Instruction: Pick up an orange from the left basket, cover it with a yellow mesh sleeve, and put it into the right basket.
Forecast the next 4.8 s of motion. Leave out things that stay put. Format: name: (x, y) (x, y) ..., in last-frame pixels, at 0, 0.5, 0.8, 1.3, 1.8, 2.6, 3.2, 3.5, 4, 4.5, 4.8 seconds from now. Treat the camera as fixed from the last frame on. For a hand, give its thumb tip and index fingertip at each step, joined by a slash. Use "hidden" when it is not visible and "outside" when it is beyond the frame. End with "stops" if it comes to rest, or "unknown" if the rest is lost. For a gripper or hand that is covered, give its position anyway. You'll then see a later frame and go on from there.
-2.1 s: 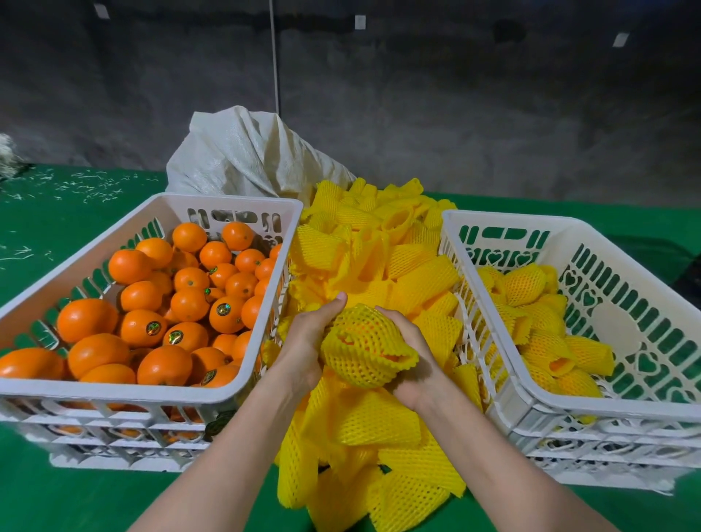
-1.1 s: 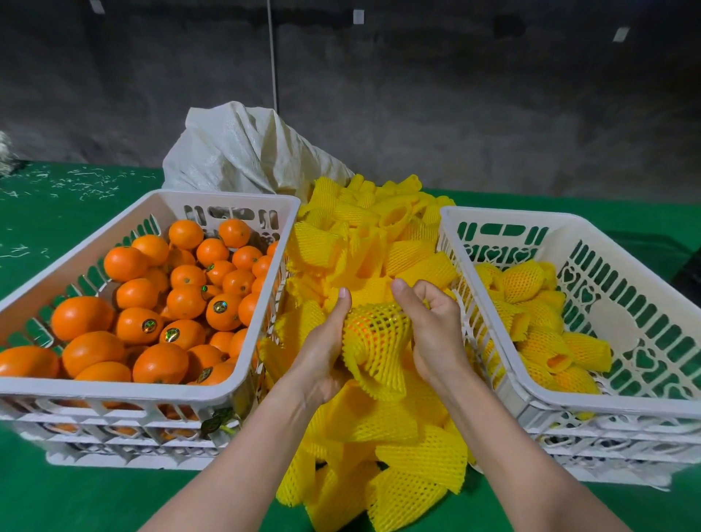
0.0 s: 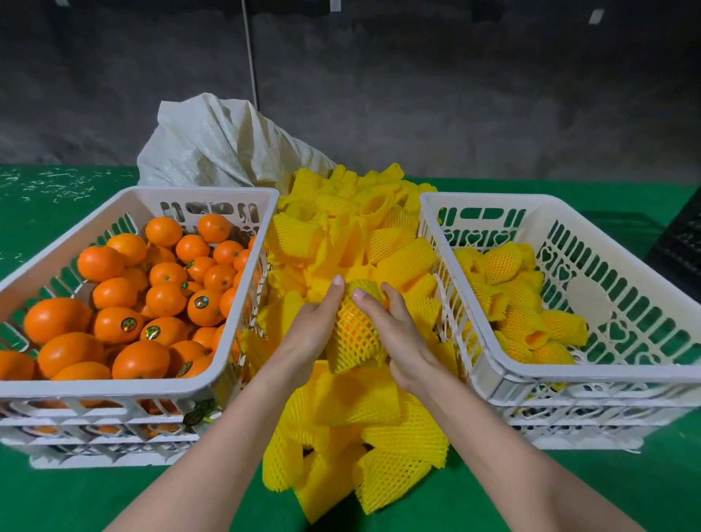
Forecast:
orange: (356, 326) (426, 274) (519, 246) (521, 261) hidden hidden hidden hidden hidden hidden hidden
yellow mesh sleeve: (356, 327) (426, 272) (519, 246) (519, 261) hidden hidden hidden hidden hidden hidden hidden
orange: (140, 362) (140, 362) (140, 362) (140, 362) (140, 362) (152, 316) (162, 277) (250, 251) (311, 288) (315, 290) (331, 303)
yellow mesh sleeve: hidden hidden hidden hidden hidden (303, 285) (252, 303) (277, 327) (371, 306) (330, 310) (331, 316)
left hand: (345, 271)/(362, 295) (365, 276)/(382, 283) (502, 270)/(510, 268) (495, 287)/(502, 280) (343, 279)/(346, 269) (193, 316)/(196, 301) (177, 263)/(165, 252) (238, 228)/(255, 225) (329, 279)/(324, 254) (324, 276)/(321, 257) (319, 275)/(330, 269)
right hand: (352, 294)/(367, 278) (415, 256)/(427, 236) (508, 229)/(530, 227) (510, 254)/(534, 230) (359, 293)/(355, 272) (294, 259)/(288, 244) (248, 265)/(239, 264) (279, 284)/(268, 280) (354, 272)/(343, 264) (345, 276)/(342, 273) (336, 271)/(331, 264)

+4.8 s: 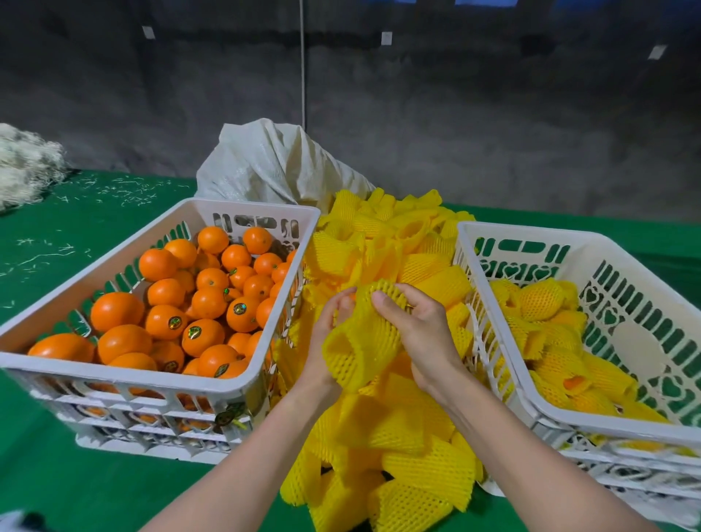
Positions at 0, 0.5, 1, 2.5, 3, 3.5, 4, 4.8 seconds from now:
orange: (365, 324) (376, 325) (374, 343) (376, 349) (408, 339) (560, 355) hidden hidden
yellow mesh sleeve: (364, 336) (378, 325) (379, 348) (375, 348) (403, 342) (554, 354) hidden hidden
left hand: (357, 295)/(366, 290) (344, 283)/(375, 293) (344, 294)/(346, 336) (375, 315)/(394, 324) (377, 307)/(390, 309) (409, 353)/(416, 349) (397, 349)/(406, 344) (361, 345)/(357, 333)
right hand: (372, 292)/(368, 286) (401, 290)/(383, 312) (398, 303)/(355, 323) (392, 316)/(391, 294) (386, 351)/(395, 299) (537, 371)/(539, 340) (435, 342)/(435, 328) (371, 342)/(373, 294)

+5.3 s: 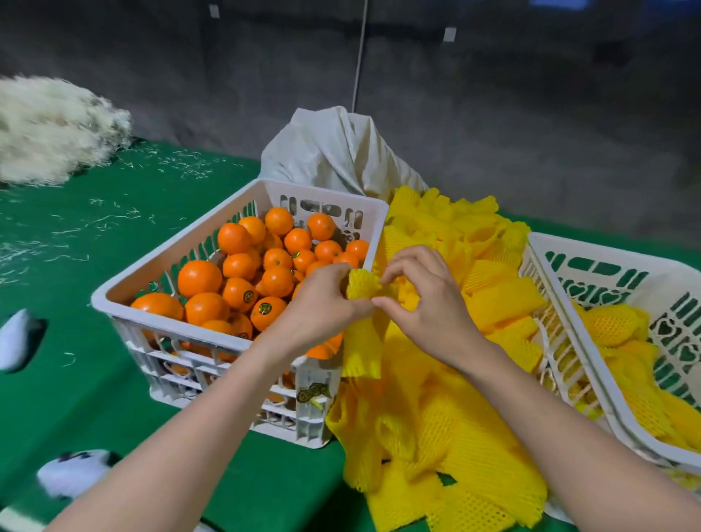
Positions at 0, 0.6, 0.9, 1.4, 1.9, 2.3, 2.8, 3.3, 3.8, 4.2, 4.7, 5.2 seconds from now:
orange: hidden hidden (326, 348) (386, 272) (438, 295) (451, 321) (446, 330) (454, 338) (448, 348) (459, 354) (460, 363) (462, 352)
yellow mesh sleeve: (363, 324) (367, 306) (381, 306) (445, 330) (455, 358) (467, 342) (443, 347) (455, 339) (449, 349) (464, 358) (460, 361) (462, 353)
left hand: (375, 300)/(366, 292) (335, 319)/(325, 323) (327, 357)/(320, 346) (372, 223)/(399, 241) (435, 279)/(437, 267) (452, 286)/(458, 288) (421, 288)/(433, 301) (442, 294)/(453, 305) (422, 283)/(416, 319) (440, 286)/(429, 321) (453, 307)/(440, 336) (467, 307)/(489, 329)
right hand: (373, 298)/(382, 281) (388, 281)/(387, 272) (398, 280)/(380, 271) (423, 281)/(421, 277) (440, 306)/(438, 308) (481, 293)/(470, 295) (485, 306)/(476, 311) (484, 296)/(489, 325) (465, 295)/(442, 314) (458, 323)/(442, 329) (461, 322)/(442, 328) (482, 306)/(471, 324)

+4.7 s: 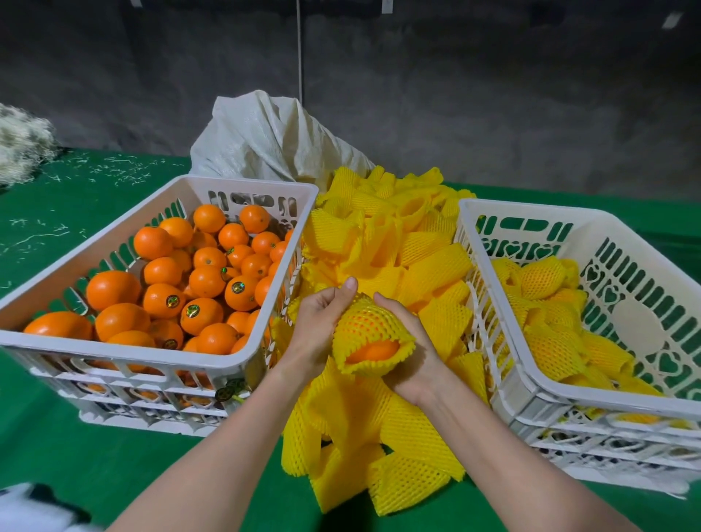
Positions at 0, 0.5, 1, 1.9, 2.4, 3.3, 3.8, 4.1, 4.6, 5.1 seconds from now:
orange: (370, 337) (371, 325) (372, 321) (609, 379) hidden hidden hidden hidden hidden hidden
yellow mesh sleeve: (370, 335) (371, 326) (372, 324) (609, 379) hidden hidden hidden hidden hidden hidden
orange: hidden hidden hidden hidden hidden hidden (252, 343) (242, 290) (298, 252) (354, 285)
yellow mesh sleeve: hidden hidden hidden hidden hidden (328, 274) (320, 271) (341, 277) (316, 291) (390, 319)
left hand: (356, 282)/(350, 313) (368, 281)/(396, 299) (357, 274)/(377, 283) (507, 309)/(529, 305) (432, 271)/(448, 268) (239, 312)/(239, 299) (250, 351)/(267, 334) (255, 299)/(239, 271) (318, 257)/(303, 229) (381, 290)/(347, 259)
right hand: (370, 296)/(351, 305) (384, 278)/(382, 296) (355, 321)/(362, 274) (577, 372)/(582, 350) (520, 281)/(524, 262) (340, 278)/(355, 271) (324, 270)/(340, 256) (344, 274)/(356, 270) (315, 307)/(316, 303) (392, 291)/(409, 294)

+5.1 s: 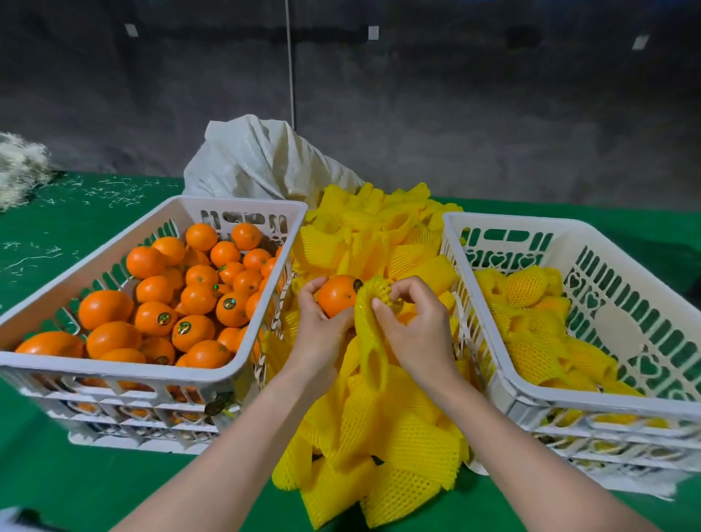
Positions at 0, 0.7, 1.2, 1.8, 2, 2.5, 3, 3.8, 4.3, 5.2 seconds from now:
orange: (338, 297) (357, 318) (360, 324) (358, 325) (360, 331) (368, 330) (362, 330) (375, 344) (376, 343) (453, 300)
yellow mesh sleeve: (372, 329) (378, 345) (363, 338) (369, 335) (356, 339) (373, 335) (365, 333) (375, 342) (376, 344) (450, 299)
left hand: (364, 301)/(332, 273) (350, 290)/(366, 290) (360, 313)/(360, 290) (361, 318)/(360, 298) (336, 303)/(356, 302) (349, 294)/(378, 304) (332, 291)/(335, 300) (345, 293)/(354, 323) (376, 304)/(401, 320) (405, 282)/(426, 285)
right hand: (374, 302)/(390, 304) (370, 318)/(380, 317) (372, 313)/(382, 317) (378, 310)/(387, 312) (374, 310)/(381, 313) (392, 292)/(393, 302) (382, 294)/(368, 314) (376, 306)/(357, 316) (401, 315)/(382, 318) (426, 311)/(449, 267)

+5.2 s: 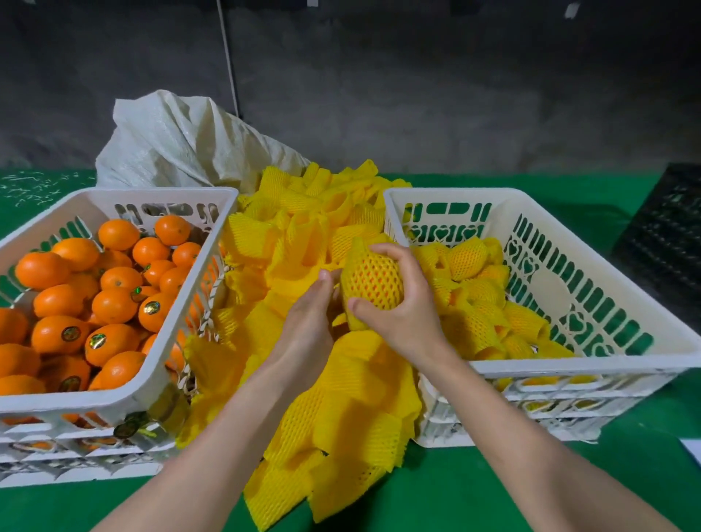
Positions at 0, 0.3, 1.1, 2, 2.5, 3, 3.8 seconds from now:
orange: (375, 283) (468, 235) hidden hidden hidden hidden hidden
yellow mesh sleeve: (371, 283) (465, 237) hidden hidden hidden hidden hidden
orange: (126, 371) (126, 371) (126, 371) (123, 373) (121, 374) (137, 265) (253, 302)
yellow mesh sleeve: hidden hidden hidden (288, 292) (215, 285) (258, 306) (289, 338)
left hand: (327, 269)/(353, 269) (423, 292)/(433, 279) (411, 301)/(418, 286) (169, 273)/(177, 260) (151, 375)/(135, 368) (158, 259)/(153, 235) (256, 277)/(273, 271)
right hand: (347, 298)/(369, 248) (444, 247)/(464, 217) (392, 222)/(390, 215) (285, 270)/(292, 261) (218, 265)/(221, 253) (243, 263)/(232, 262) (267, 297)/(250, 297)

